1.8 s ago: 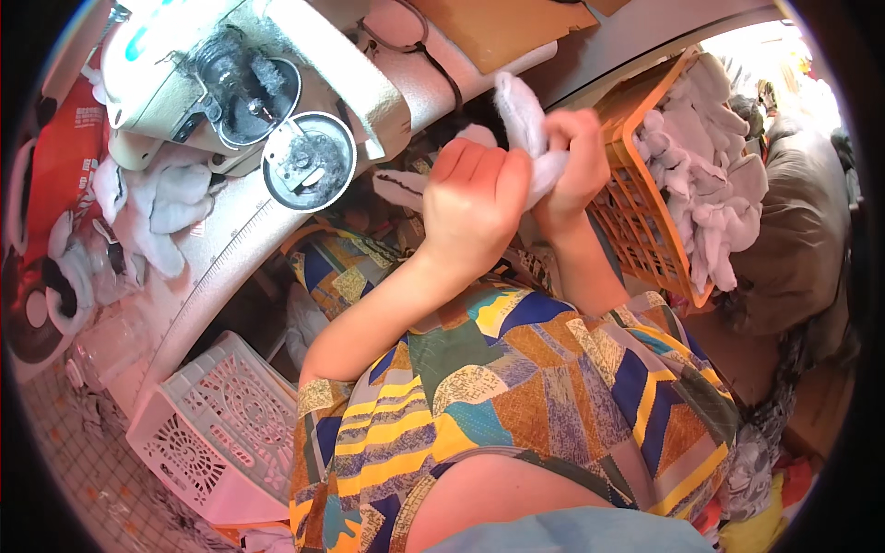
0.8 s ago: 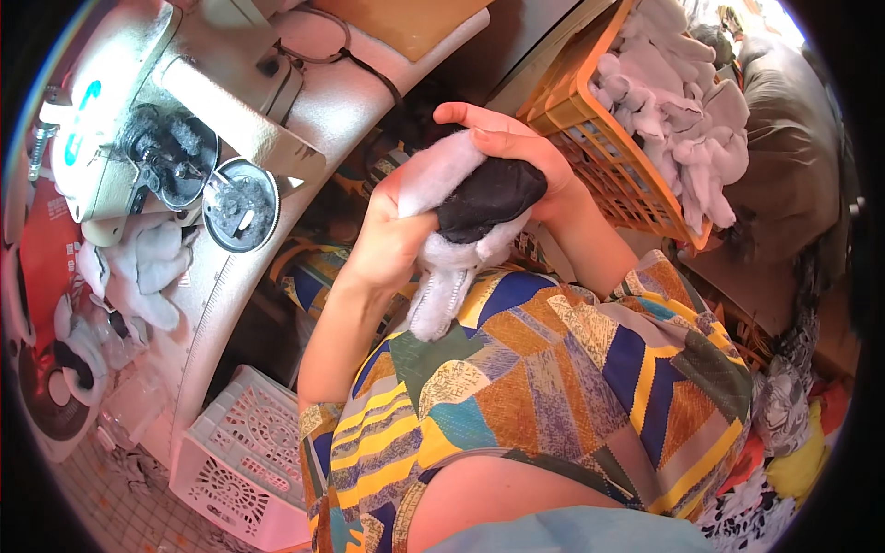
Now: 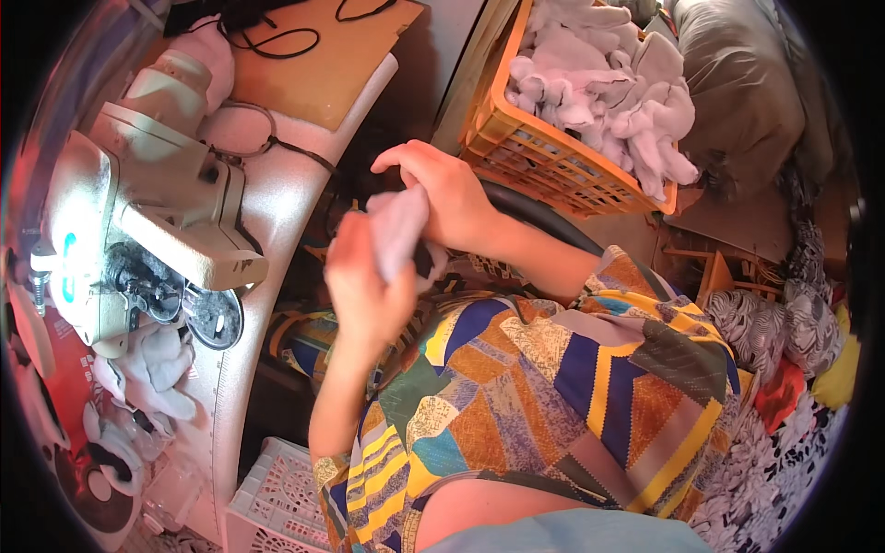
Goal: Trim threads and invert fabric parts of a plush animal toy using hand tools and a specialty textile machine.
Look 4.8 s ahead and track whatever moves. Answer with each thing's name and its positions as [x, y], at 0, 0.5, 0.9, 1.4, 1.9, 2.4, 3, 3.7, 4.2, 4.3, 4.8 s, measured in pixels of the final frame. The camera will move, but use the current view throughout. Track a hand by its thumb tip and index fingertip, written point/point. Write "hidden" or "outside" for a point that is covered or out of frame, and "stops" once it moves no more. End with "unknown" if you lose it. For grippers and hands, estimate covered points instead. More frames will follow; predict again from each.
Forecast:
white fleece glove with black lining: [401, 235] [395, 242] [415, 215] [468, 194] [599, 92] [620, 102] stops
white fleece glove with black lining: [207, 55] [207, 55] [207, 55] [207, 55] [207, 55] [207, 55] outside [349, 146] [386, 161] [395, 170] [365, 147]
left hand: [398, 256]/[389, 231] [345, 195]/[366, 195] [347, 197]/[398, 195] [454, 218]/[479, 233] [397, 241]/[415, 237] [347, 300]/[354, 284] [367, 299]/[372, 284] [330, 153]/[325, 125] [342, 150]/[348, 121] [346, 153]/[352, 129] [328, 135]/[335, 119]
right hand: [394, 200]/[388, 173] [418, 189]/[419, 160] [448, 177]/[449, 147] [541, 139]/[536, 61] [608, 49]/[607, 30] [250, 53]/[237, 41] outside [444, 163]/[422, 128] [444, 119]/[432, 88] [483, 65]/[458, 65] [439, 183]/[409, 142]

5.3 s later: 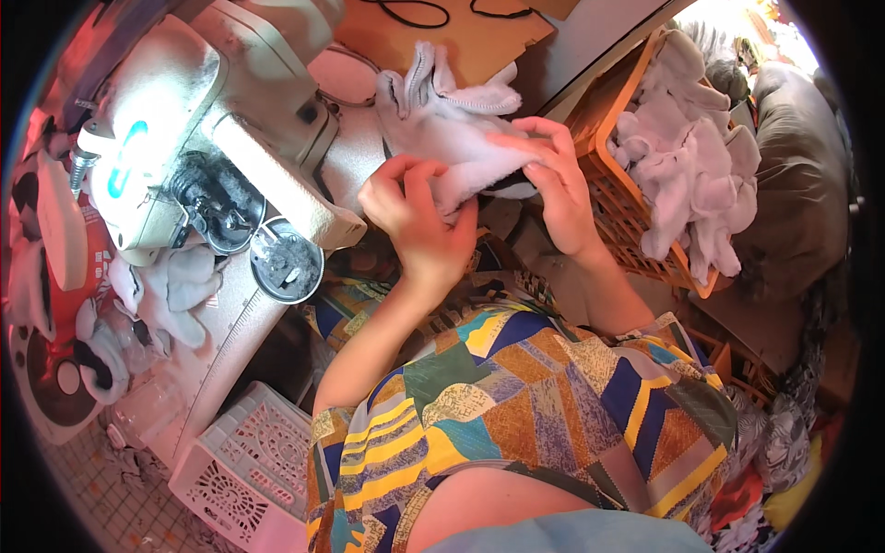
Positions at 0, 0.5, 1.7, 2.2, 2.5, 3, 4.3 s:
white fleece glove with black lining: [449, 135] [455, 136] [510, 150] [510, 206] [501, 234] [474, 211] [483, 209]
left hand: [462, 200]/[436, 165] [453, 202]/[428, 178] [474, 164]/[454, 142] [491, 224]/[515, 195] [444, 187]/[481, 184] [477, 237]/[456, 184] [459, 213]/[457, 193]
right hand: [528, 170]/[499, 141] [498, 181]/[488, 168] [531, 167]/[549, 126] [523, 185]/[518, 151] [551, 177]/[515, 154] [541, 235]/[518, 149] [494, 204]/[493, 146]

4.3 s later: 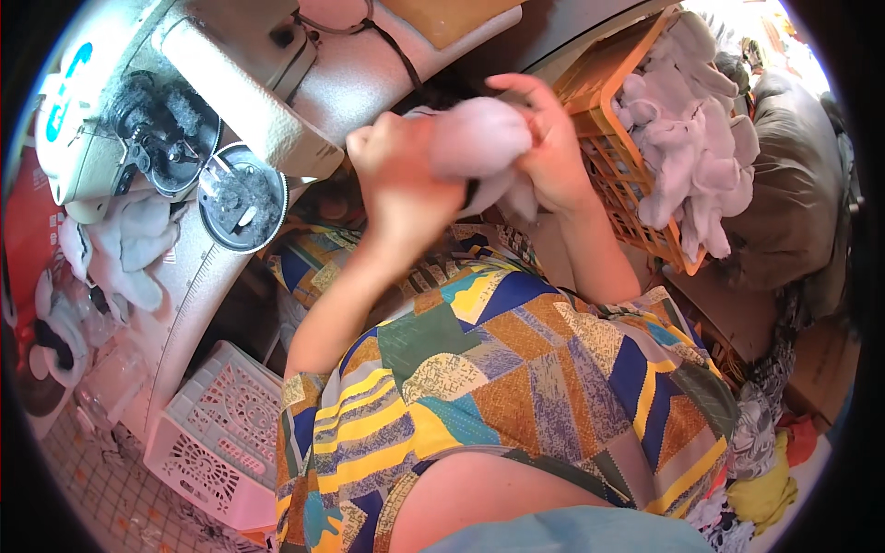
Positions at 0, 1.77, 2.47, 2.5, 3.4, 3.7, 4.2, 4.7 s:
white fleece glove with black lining: [480, 149] [474, 157] [493, 167] [493, 167] [478, 151] [478, 160] [512, 171] [477, 189]
left hand: [447, 154]/[448, 132] [446, 176]/[441, 159] [474, 224]/[481, 187] [472, 223]/[480, 186] [442, 180]/[443, 144] [453, 202]/[452, 162] [491, 229]/[496, 205] [432, 175]/[434, 131]
right hand: [490, 147]/[493, 84] [482, 152]/[485, 89] [477, 139]/[488, 126] [476, 136]/[489, 124] [476, 150]/[482, 81] [463, 178]/[470, 119] [487, 127]/[517, 68] [491, 217]/[442, 90]

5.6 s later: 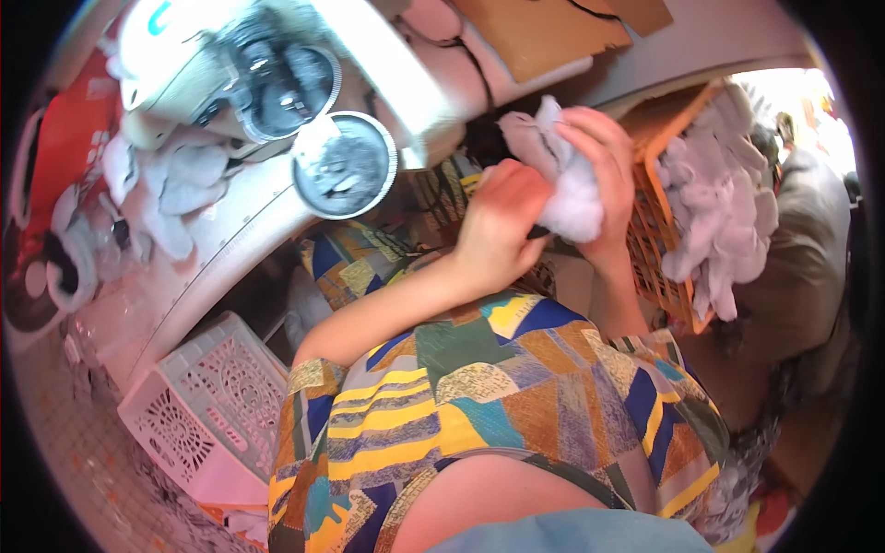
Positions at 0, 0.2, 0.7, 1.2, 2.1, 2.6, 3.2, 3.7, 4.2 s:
white fleece glove with black lining: [560, 173] [568, 194] [542, 203] [536, 207] [566, 139] [577, 173] [546, 220] [550, 205] [598, 245]
left hand: [542, 232]/[548, 200] [541, 247]/[556, 223] [491, 173]/[516, 149] [503, 167]/[520, 146] [566, 204]/[590, 183] [534, 202]/[550, 192] [522, 218]/[551, 164] [536, 221]/[540, 200] [578, 157]/[600, 202]
right hand: [553, 174]/[568, 128] [556, 180]/[570, 168] [565, 207]/[538, 112] [562, 203]/[536, 115] [581, 160]/[594, 162] [569, 154]/[589, 105] [586, 147]/[553, 128] [552, 171]/[570, 145] [646, 259]/[655, 233]

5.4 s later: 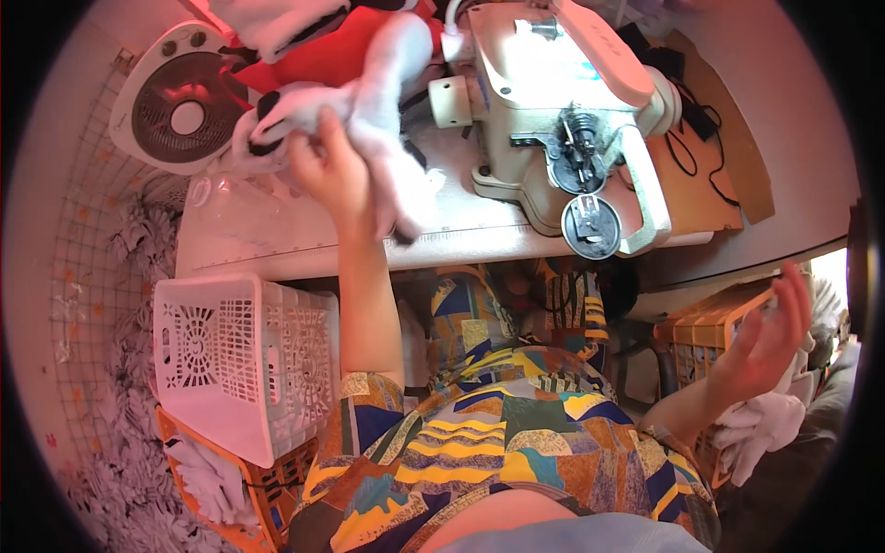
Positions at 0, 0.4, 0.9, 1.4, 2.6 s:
white fleece glove with black lining: [371, 127] [293, 195] [381, 296] [439, 296] [527, 280]
left hand: [324, 109]/[329, 112] [247, 183]/[267, 172] [368, 259]/[383, 235] [428, 309]/[422, 275] [510, 265]/[503, 262]
right hand: [763, 306]/[789, 278] [450, 295]/[422, 265] [431, 301]/[414, 280] [462, 333]/[460, 311] [548, 266]/[559, 252]

